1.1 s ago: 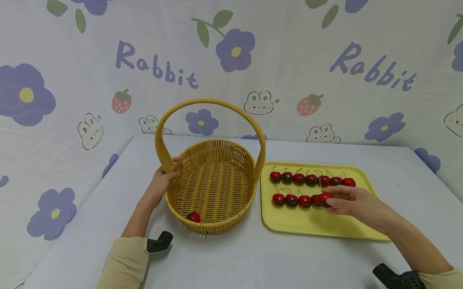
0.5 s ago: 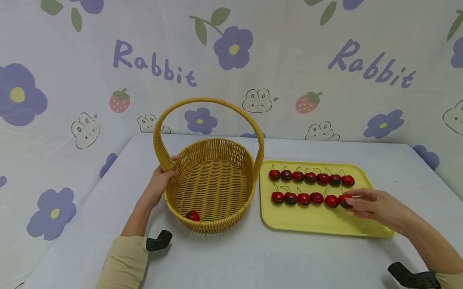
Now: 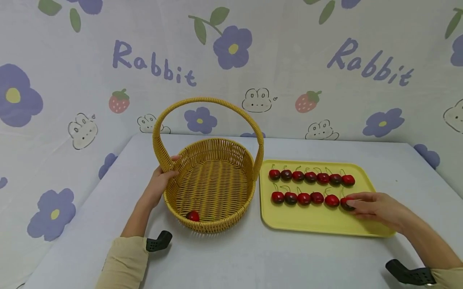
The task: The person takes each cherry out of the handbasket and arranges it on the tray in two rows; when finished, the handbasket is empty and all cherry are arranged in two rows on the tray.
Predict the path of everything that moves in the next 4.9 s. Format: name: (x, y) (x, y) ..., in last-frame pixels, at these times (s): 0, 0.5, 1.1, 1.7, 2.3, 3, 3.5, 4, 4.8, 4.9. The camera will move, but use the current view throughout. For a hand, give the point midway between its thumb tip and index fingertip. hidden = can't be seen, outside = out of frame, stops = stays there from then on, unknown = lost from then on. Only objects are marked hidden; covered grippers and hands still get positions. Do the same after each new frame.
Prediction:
right hand: (340, 196) (337, 196) (337, 193) (345, 190) (333, 166) (285, 173) (257, 176) (233, 175) (205, 197) (203, 200)

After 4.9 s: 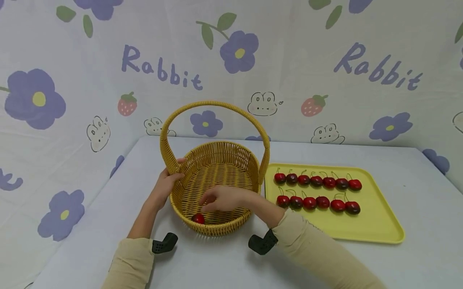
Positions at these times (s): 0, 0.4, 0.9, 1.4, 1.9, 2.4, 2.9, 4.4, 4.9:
bright red cherry: (198, 219) (199, 217) (199, 214) (208, 193) (229, 184) (244, 191) (272, 196) (364, 200) (366, 202)
right hand: (208, 202) (203, 213) (205, 208) (213, 188) (231, 179) (244, 184) (272, 189) (353, 193) (357, 195)

